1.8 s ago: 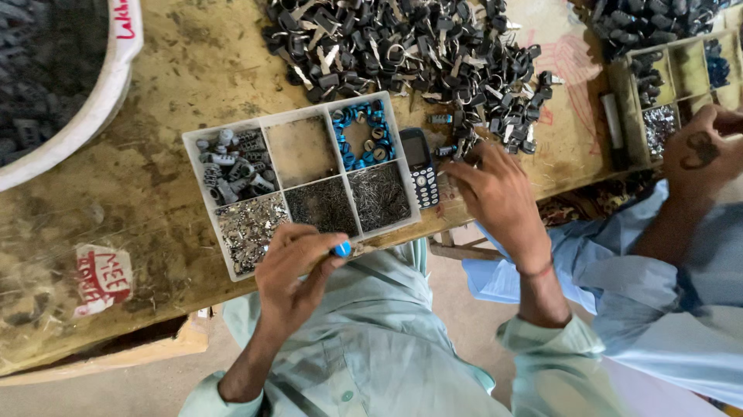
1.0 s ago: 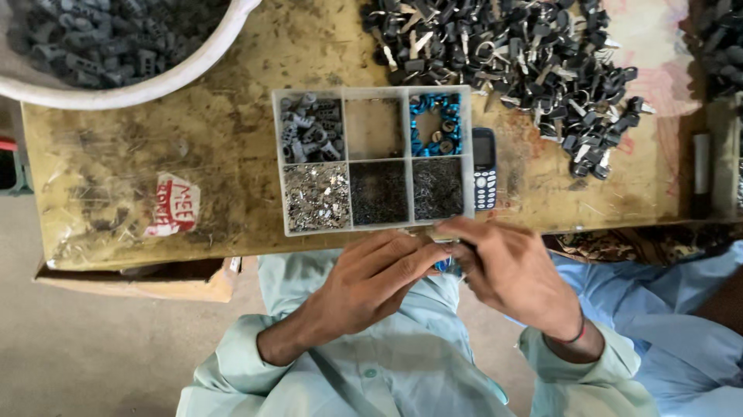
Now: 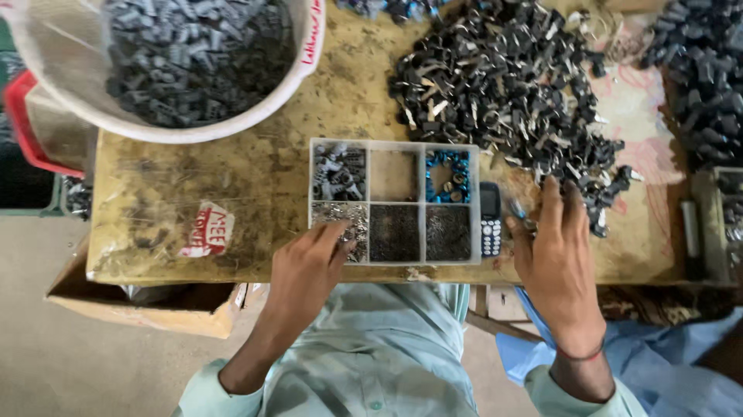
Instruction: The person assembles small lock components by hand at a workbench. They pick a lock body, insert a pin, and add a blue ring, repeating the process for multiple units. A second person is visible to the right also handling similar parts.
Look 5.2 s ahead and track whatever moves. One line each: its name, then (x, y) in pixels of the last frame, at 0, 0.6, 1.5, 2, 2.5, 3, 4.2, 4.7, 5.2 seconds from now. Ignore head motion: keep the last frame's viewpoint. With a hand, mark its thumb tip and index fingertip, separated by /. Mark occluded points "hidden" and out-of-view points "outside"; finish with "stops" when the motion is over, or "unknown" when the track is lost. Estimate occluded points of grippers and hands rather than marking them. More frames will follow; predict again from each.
bunch of black keys with blue-capped lock cylinders: (525, 215) (543, 229) stops
left hand: (350, 243)/(349, 222) (358, 245)/(346, 241) (406, 261)/(413, 247) (402, 268)/(406, 261) (400, 259)/(400, 254) (400, 260)/(402, 256) (391, 270)/(395, 268) (391, 273)/(393, 267) (391, 290)/(395, 292)
right hand: (519, 224)/(553, 185) (411, 250)/(405, 229) (429, 257)/(418, 261) (415, 257)/(412, 242) (452, 239)/(459, 233) (467, 230)/(465, 223) (408, 268)/(412, 267) (407, 270)/(409, 271) (408, 291)/(408, 282)

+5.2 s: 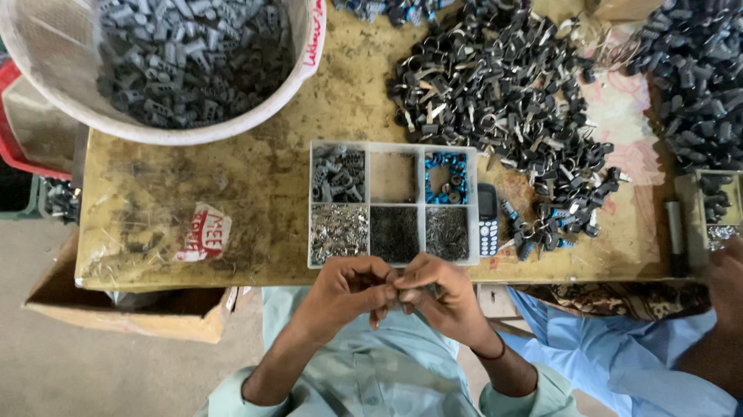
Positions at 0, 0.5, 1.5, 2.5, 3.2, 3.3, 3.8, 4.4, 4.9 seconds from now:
grey lock cylinder body: hidden hidden hidden (408, 254) (405, 266) (404, 268) (397, 262) (398, 265) (398, 256)
left hand: (389, 291)/(393, 292) (394, 257)/(396, 257) (390, 264)/(393, 261) (395, 261)/(396, 264) (393, 270)/(389, 273) (394, 272)/(388, 276) (393, 271)/(392, 258) (399, 287)/(396, 255) (391, 261)/(396, 249)
right hand: (406, 292)/(406, 282) (423, 203)/(424, 193) (366, 178)/(364, 172) (425, 260)/(409, 239) (427, 265)/(406, 249) (425, 268)/(405, 255) (409, 279)/(404, 255) (402, 282)/(407, 254) (428, 183)/(436, 176)

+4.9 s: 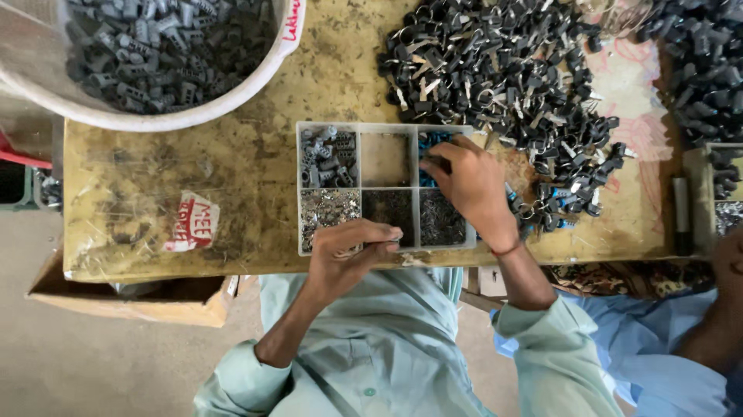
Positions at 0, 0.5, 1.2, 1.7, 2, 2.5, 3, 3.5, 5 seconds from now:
bunch of black keys with blue-capped lock cylinders: (546, 210) (546, 210) (546, 210) (546, 210) (546, 210) (546, 210) (546, 210) (530, 215) (556, 204)
grey lock cylinder body: (395, 240) (398, 245) (404, 242) (404, 248) (410, 243) (413, 248) (405, 255) (397, 262) hidden
blue lock cap: hidden hidden hidden (447, 192) (434, 222) (417, 246) (401, 258) (401, 263) hidden
left hand: (388, 245)/(392, 233) (394, 250)/(397, 240) (397, 246)/(397, 237) (394, 249)/(399, 245) (398, 259)/(404, 249) (393, 276)/(409, 259) (391, 272)/(394, 255) (399, 268)/(403, 249) (341, 229)/(337, 227)
right hand: (425, 164)/(433, 157) (445, 160)/(451, 158) (429, 166)/(436, 155) (453, 195)/(446, 186) (433, 233)/(436, 209) (428, 247)/(429, 241) (393, 255)/(399, 248) (530, 226)/(539, 219) (400, 230)/(401, 224)

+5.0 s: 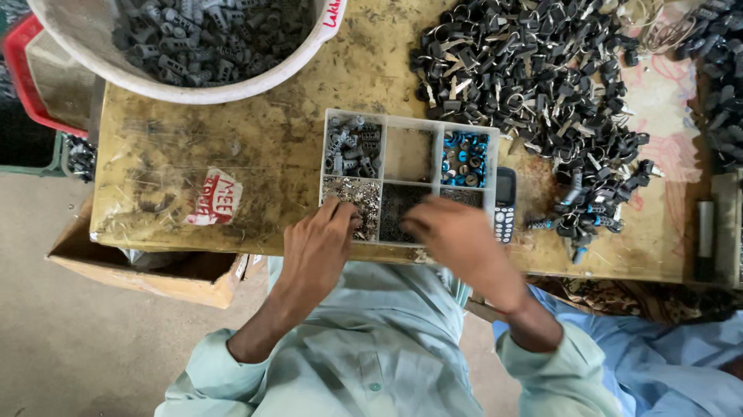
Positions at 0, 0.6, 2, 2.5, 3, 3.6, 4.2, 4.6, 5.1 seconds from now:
left hand: (355, 222)/(352, 219) (362, 224)/(366, 213) (406, 259)/(410, 253) (406, 243)/(407, 240) (414, 241)/(417, 236) (412, 255)/(418, 246) (405, 263)/(408, 256) (403, 257)/(406, 255) (408, 254)/(405, 255)
right hand: (414, 229)/(415, 222) (415, 224)/(417, 213) (424, 255)/(429, 232) (460, 233)/(463, 220) (448, 234)/(451, 228) (428, 259)/(434, 248) (433, 262)/(418, 253) (383, 165)/(388, 153) (419, 254)/(423, 232)

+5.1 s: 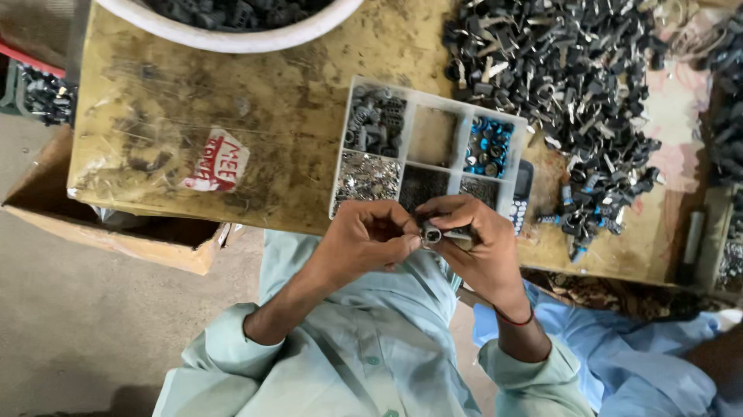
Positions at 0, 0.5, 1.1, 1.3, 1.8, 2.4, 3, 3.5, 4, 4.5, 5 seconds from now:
bunch of black keys with blue-capped lock cylinders: (584, 214) (584, 214) (584, 214) (584, 214) (584, 214) (584, 214) (574, 213) (557, 213) (542, 212) (595, 256) (520, 259)
grey lock cylinder body: (432, 235) (426, 243) (419, 236) (414, 236) (424, 239) (407, 245) (388, 253) (397, 262) (397, 265) (415, 254) hidden
blue lock cap: hidden hidden hidden hidden hidden (421, 241) (393, 253) (402, 262) (402, 265) (420, 255) hidden
left hand: (414, 241)/(410, 240) (414, 251)/(407, 250) (419, 250)/(416, 229) (405, 245)/(408, 230) (414, 242)/(417, 235) (392, 259)/(418, 241) (392, 260)/(395, 243) (397, 272)/(405, 249) (397, 277)/(406, 253) (415, 266)/(427, 246) (408, 290)/(439, 275)
right hand: (424, 241)/(433, 219) (445, 245)/(424, 225) (419, 254)/(429, 220) (480, 179)/(479, 172) (485, 151)/(488, 139) (425, 250)/(428, 228) (552, 244)/(551, 220) (552, 247)/(555, 227) (541, 226)/(549, 205) (606, 265)/(598, 245) (472, 297)/(439, 250)

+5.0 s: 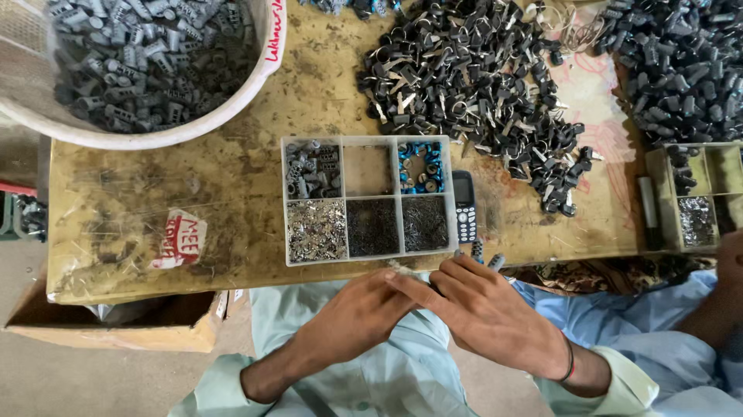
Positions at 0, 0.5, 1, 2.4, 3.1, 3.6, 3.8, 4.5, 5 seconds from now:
bunch of black keys with blue-capped lock cylinders: (481, 257) (530, 188) (524, 196) stops
left hand: (395, 314)/(418, 292) (363, 244)/(364, 230) (325, 248)/(321, 243) (383, 241)/(380, 223) (379, 249)/(379, 245) (382, 258)/(383, 252) (384, 256)/(385, 251) (384, 248)/(387, 245) (388, 254)/(393, 248)
right hand: (452, 305)/(402, 268) (543, 201)/(555, 158) (388, 240)/(378, 218) (398, 236)/(394, 234) (439, 225)/(442, 219) (440, 222)/(441, 216) (429, 232)/(433, 226) (426, 219)/(430, 216) (409, 254)/(413, 251)

